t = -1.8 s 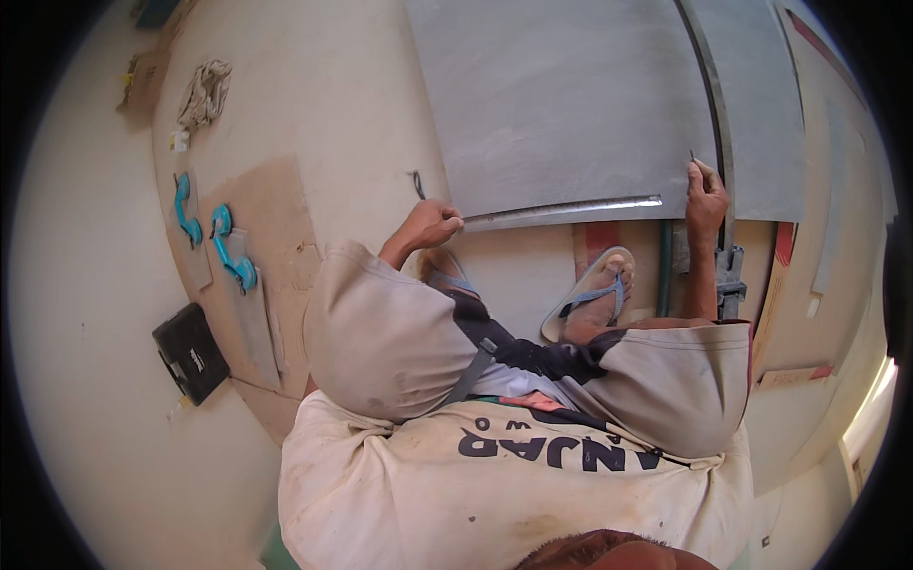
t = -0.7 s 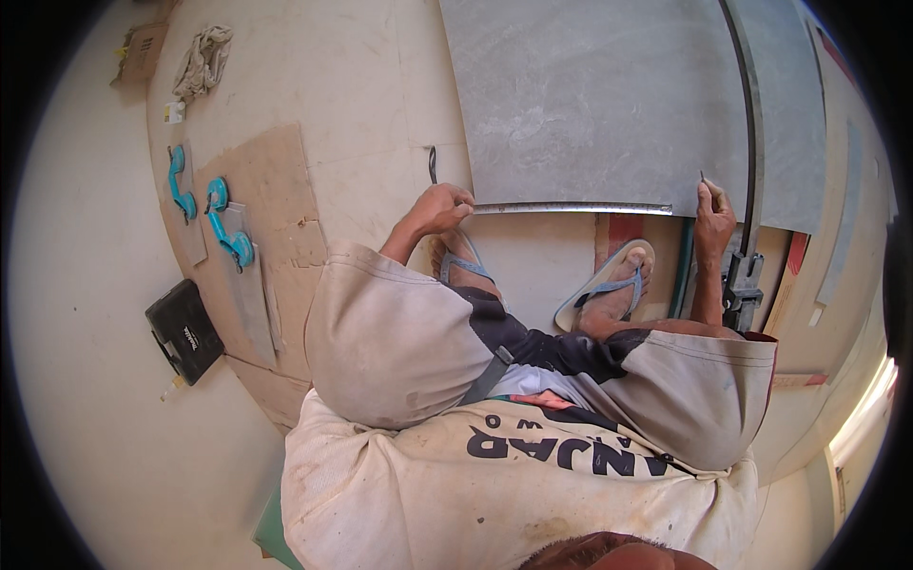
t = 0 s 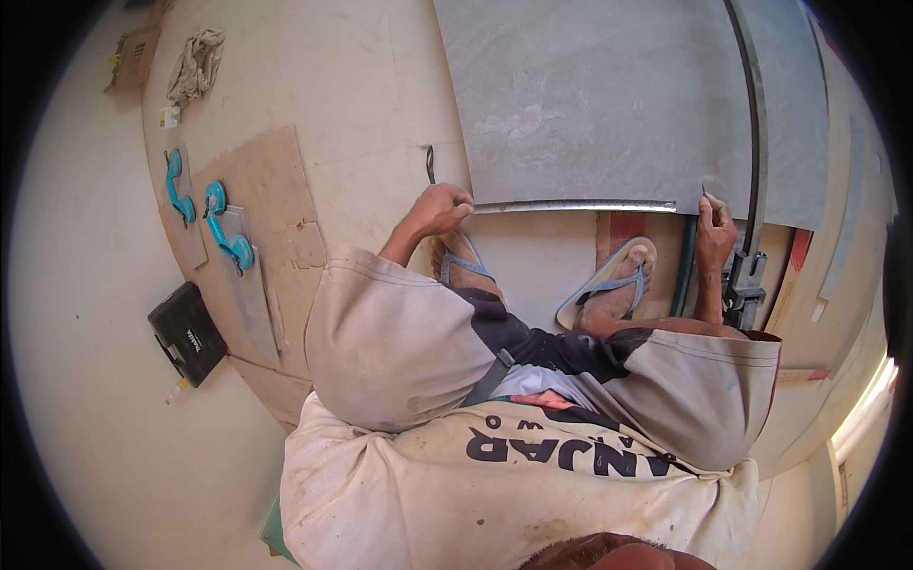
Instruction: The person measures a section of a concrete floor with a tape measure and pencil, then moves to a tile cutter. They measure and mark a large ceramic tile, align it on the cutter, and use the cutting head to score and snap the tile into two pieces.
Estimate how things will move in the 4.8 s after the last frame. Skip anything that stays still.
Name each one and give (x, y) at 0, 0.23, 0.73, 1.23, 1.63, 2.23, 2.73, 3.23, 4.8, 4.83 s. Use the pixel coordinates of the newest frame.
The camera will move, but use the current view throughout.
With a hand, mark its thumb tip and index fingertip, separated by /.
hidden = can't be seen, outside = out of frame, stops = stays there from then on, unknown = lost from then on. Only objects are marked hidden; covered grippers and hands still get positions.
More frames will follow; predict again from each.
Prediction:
pencil: (705, 192) (702, 191) (692, 207) (696, 216) (698, 215) (699, 212) (711, 221) (710, 211) (709, 209) (716, 213)
right hand: (707, 201)/(706, 195) (705, 202)/(705, 196) (693, 218)/(692, 212) (678, 231)/(679, 225) (674, 229)/(674, 226) (672, 226)/(673, 224) (671, 222)/(672, 222) (671, 214)/(672, 214) (680, 208)/(682, 208) (683, 208)/(685, 207)

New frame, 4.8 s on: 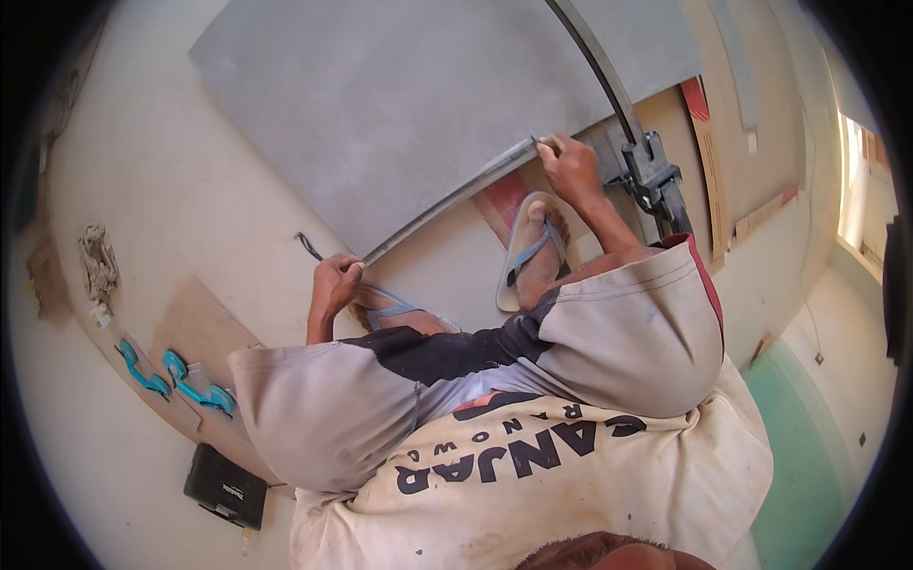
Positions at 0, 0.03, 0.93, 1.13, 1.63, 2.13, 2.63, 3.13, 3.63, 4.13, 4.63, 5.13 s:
tape measure: (442, 204) (446, 202) (264, 244) (256, 262) stops
pencil: (541, 141) (549, 141) (464, 234) (471, 209) (480, 240) stops
large gray ceramic tile: (439, 78) (439, 78) (439, 78) (439, 78) (450, 13) (455, 18) (464, 18) (467, 23) (472, 17) (473, 10) (473, 11) (470, 17)
left hand: (356, 268)/(357, 269) (354, 268)/(356, 270) (253, 218)/(242, 225) (264, 174)/(253, 176) (276, 142)/(268, 158) (260, 143)/(251, 163) (273, 127)/(264, 148) (287, 119)/(281, 141) (296, 102)/(287, 125) (303, 81)/(287, 107) stops
right hand: (545, 143)/(547, 141) (548, 141)/(549, 139) (490, 227)/(487, 221) (508, 207)/(501, 201) (519, 157)/(510, 145) (671, 76)/(671, 84) (676, 68)/(669, 73) (683, 63)/(674, 65) (689, 58)/(679, 61) (692, 50)/(684, 54) stops

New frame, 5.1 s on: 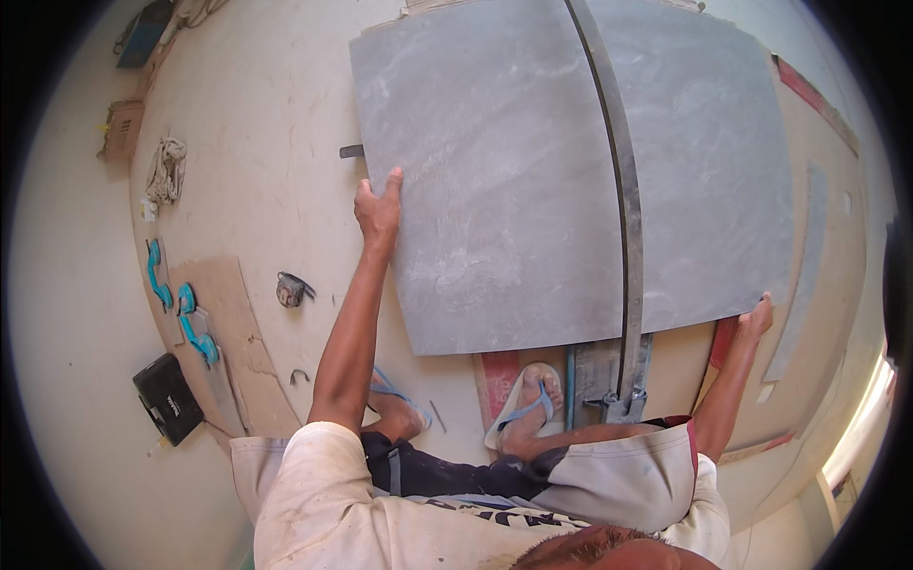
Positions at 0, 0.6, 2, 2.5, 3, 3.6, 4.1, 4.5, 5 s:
large gray ceramic tile: (582, 168) (590, 156) (591, 176) (596, 167) (594, 168) (592, 171) (601, 172) (599, 173) (592, 159)
right hand: (767, 291)/(759, 284) (768, 293)/(760, 285) (770, 302)/(762, 296) (775, 292)/(766, 288) (774, 295)/(766, 291) (778, 297)/(769, 294) (788, 302)/(780, 297) (789, 300)/(781, 294) (772, 290)/(763, 283)

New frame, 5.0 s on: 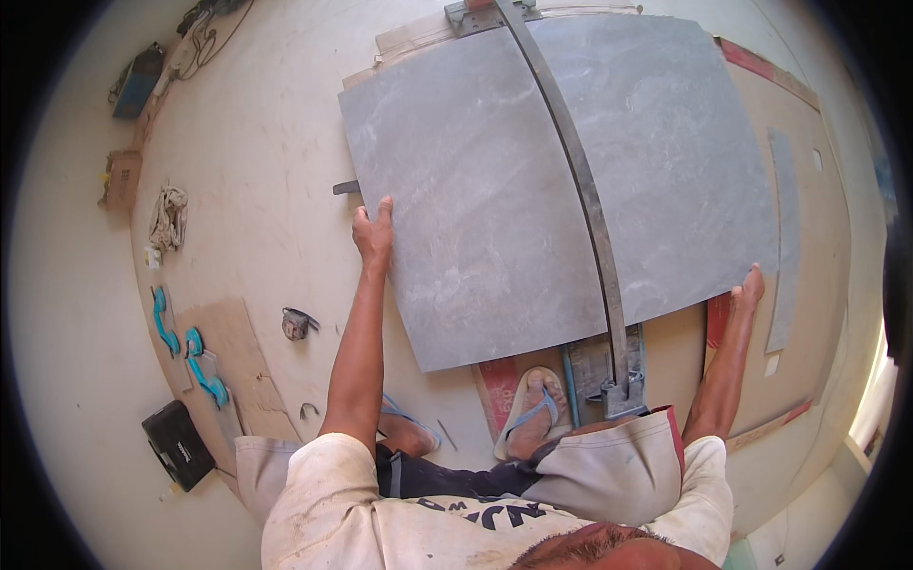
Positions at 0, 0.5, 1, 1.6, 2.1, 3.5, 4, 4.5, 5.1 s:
large gray ceramic tile: (564, 178) (559, 178) (556, 176) (548, 178) (553, 178) (547, 210) (559, 199) (553, 185) (556, 183)
right hand: (753, 261)/(744, 257) (751, 253)/(741, 252) (746, 251)/(739, 252) (743, 252)/(736, 257) (746, 254)/(738, 260) (747, 252)/(741, 251) (753, 271)/(751, 273) (661, 441)/(665, 434) (619, 468)/(631, 458)

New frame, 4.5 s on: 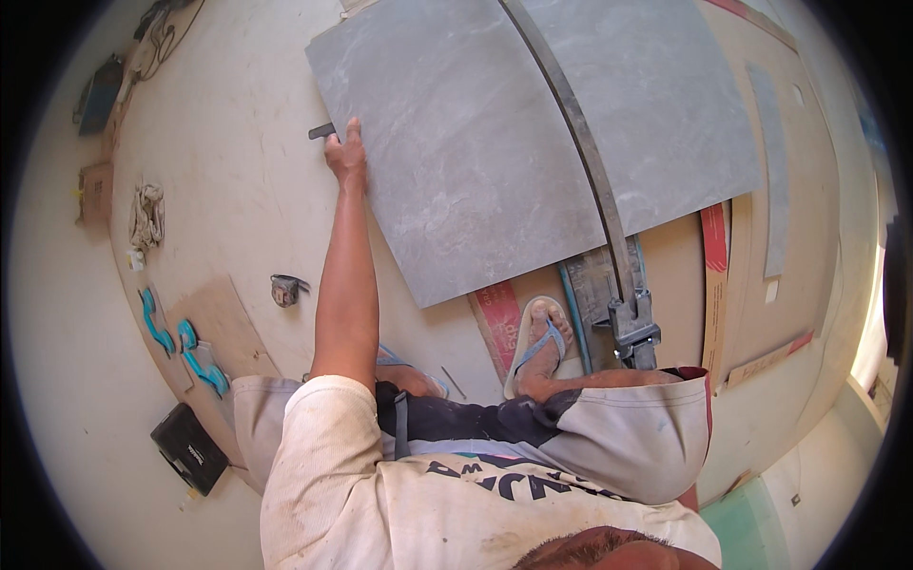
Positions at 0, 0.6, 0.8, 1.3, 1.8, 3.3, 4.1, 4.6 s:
large gray ceramic tile: (535, 117) (538, 115) (536, 116) (534, 122) (531, 129) (528, 138) (528, 138) (531, 129)
right hand: (673, 371)/(676, 364) (634, 403)/(644, 392) (629, 398)/(638, 378) (698, 208)/(690, 207) (692, 183)/(682, 189) (691, 181)/(683, 181) (690, 177)/(681, 180) (689, 196)/(688, 199)

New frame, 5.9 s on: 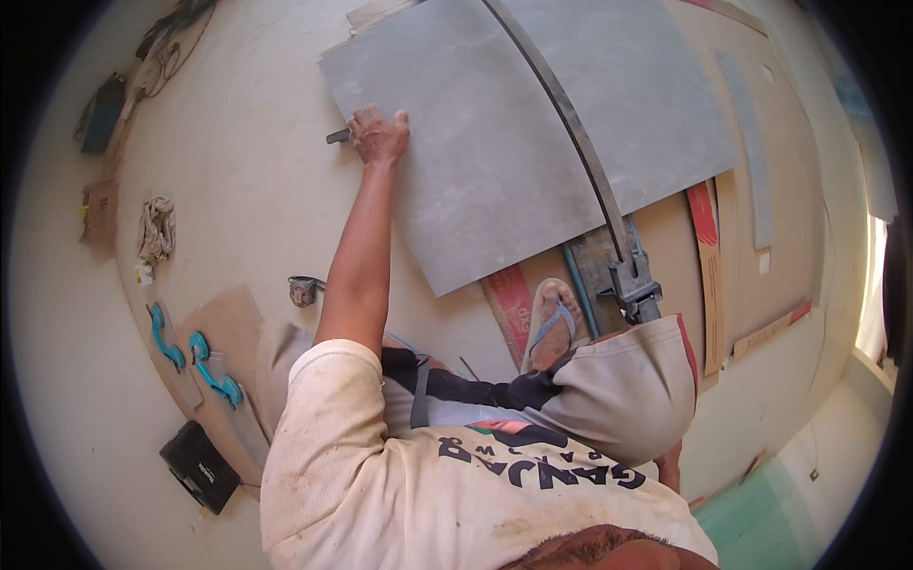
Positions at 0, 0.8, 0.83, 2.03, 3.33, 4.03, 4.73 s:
tile cutter sliding head with teal-grip handle: (635, 289) (633, 280) (630, 281) (608, 197) (603, 193) (500, 13) outside
left hand: (402, 117)/(373, 110) (396, 120)/(375, 118) (400, 121)/(378, 119) (598, 259)/(585, 245) (593, 248)/(587, 237) (449, 2)/outside outside
right hand: (652, 427)/(660, 425) (650, 438)/(660, 434) (651, 438)/(661, 434) (660, 404)/(675, 381) (659, 373)/(663, 363) (532, 53)/(550, 78) outside/(558, 31)

